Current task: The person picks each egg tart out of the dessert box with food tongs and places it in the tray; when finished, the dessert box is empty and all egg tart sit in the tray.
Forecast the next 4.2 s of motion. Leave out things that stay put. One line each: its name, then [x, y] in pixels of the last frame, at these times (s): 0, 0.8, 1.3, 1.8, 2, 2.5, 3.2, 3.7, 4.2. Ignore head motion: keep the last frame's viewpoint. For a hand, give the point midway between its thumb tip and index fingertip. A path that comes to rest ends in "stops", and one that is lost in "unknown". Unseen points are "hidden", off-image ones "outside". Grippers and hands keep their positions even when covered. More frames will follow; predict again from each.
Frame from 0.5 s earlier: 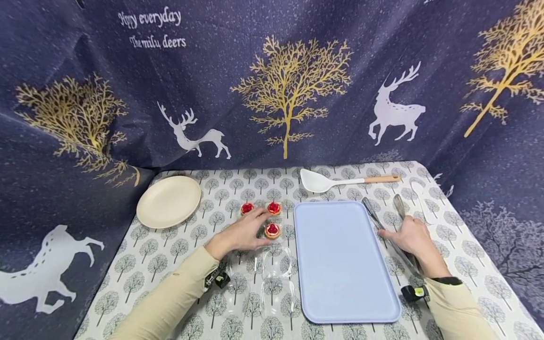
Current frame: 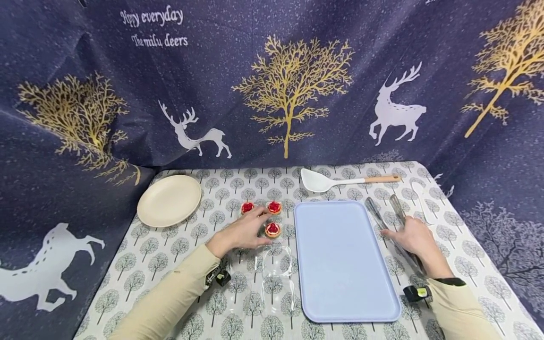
metal food tongs: [396, 232] [382, 214] [357, 214] [341, 219] [334, 220] [318, 224] [305, 227] [300, 226] [298, 226]
right hand: [393, 230] [379, 210] [355, 212] [335, 217] [327, 220] [313, 225] [301, 228] [296, 228] [294, 227]

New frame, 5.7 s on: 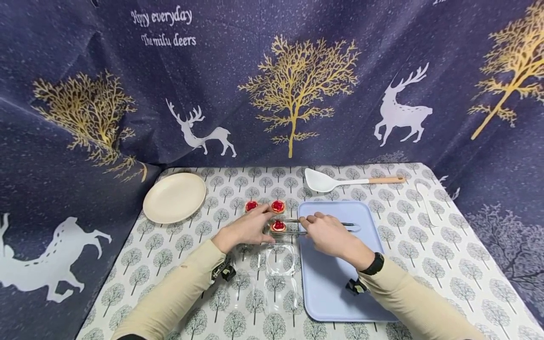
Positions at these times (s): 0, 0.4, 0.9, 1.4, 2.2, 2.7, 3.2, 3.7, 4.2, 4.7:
metal food tongs: [306, 225] [310, 224] [318, 221] [331, 217] [347, 220] [351, 222] [353, 224] [353, 227] [351, 224] [341, 213]
egg tart with red topping: [278, 227] [281, 224] [289, 219] [299, 214] [316, 212] [320, 214] [323, 217] [321, 222] stops
right hand: [302, 228] [306, 228] [315, 224] [325, 219] [342, 221] [347, 222] [349, 226] [349, 227] [347, 224] [336, 213]

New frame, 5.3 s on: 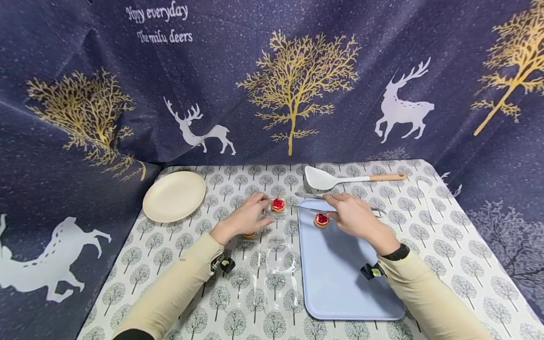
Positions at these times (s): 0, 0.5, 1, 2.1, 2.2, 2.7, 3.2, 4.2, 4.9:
metal food tongs: [332, 205] [319, 200] [309, 200] [302, 200] [303, 200] [302, 200] [302, 201] [314, 198] [336, 197]
egg tart with red topping: [278, 205] [278, 205] [278, 205] [278, 202] [278, 202] [278, 201] [278, 201] [285, 197] [306, 192]
right hand: [325, 205] [314, 202] [304, 201] [298, 204] [298, 204] [299, 204] [299, 205] [307, 201] [329, 198]

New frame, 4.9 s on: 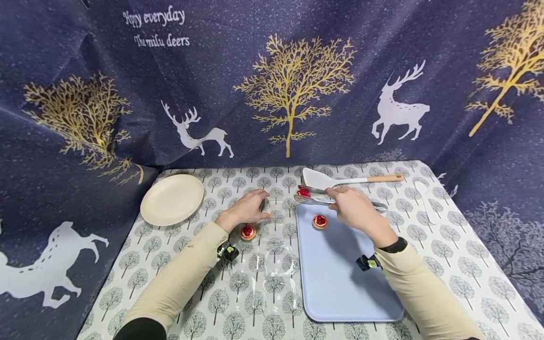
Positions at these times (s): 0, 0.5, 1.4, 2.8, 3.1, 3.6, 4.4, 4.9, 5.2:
metal food tongs: [333, 198] [349, 202] [368, 215] [375, 225] [376, 224] [370, 218] [350, 209] [329, 206] [315, 208]
egg tart with red topping: [303, 194] [317, 196] [334, 205] [340, 218] stops
left hand: [270, 206] [269, 206] [270, 205] [269, 206] [270, 206] [269, 204] [256, 206] [248, 212] [242, 219]
right hand: [327, 200] [342, 202] [361, 214] [369, 224] [371, 222] [365, 216] [343, 208] [323, 206] [308, 209]

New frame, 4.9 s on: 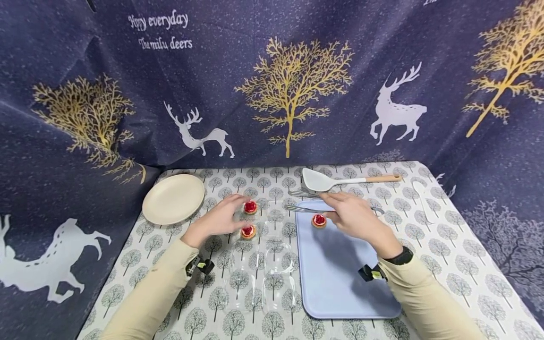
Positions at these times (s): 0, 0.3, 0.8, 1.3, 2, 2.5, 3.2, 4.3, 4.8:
metal food tongs: [328, 204] [314, 206] [290, 213] [279, 219] [273, 221] [270, 222] [269, 222] [275, 221] [285, 217]
egg tart with red topping: [248, 231] [248, 231] [248, 231] [248, 231] [248, 231] [249, 230] [250, 228] [253, 225] [263, 221]
left hand: [249, 211] [243, 217] [240, 225] [242, 227] stops
right hand: [321, 204] [308, 207] [282, 215] [274, 221] [268, 225] [265, 227] [266, 227] [268, 227] [279, 220]

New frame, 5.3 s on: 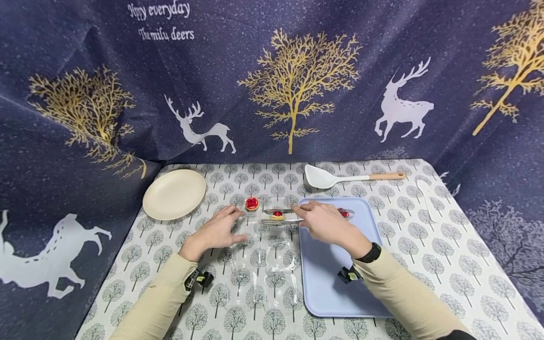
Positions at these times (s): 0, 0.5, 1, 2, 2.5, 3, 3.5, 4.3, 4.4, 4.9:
metal food tongs: [301, 215] [319, 218] [336, 225] [352, 235] [353, 237] [353, 234] [339, 219] [301, 202] [297, 202] [284, 198]
egg tart with red topping: [277, 217] [293, 218] [308, 222] [324, 231] [326, 237] stops
left hand: [245, 227] [244, 227] [245, 227] [244, 227] [245, 227] [245, 227] [245, 222] [245, 204] stops
right hand: [295, 217] [312, 220] [329, 226] [344, 235] [346, 238] [345, 233] [331, 220] [294, 203] [290, 202] [277, 199]

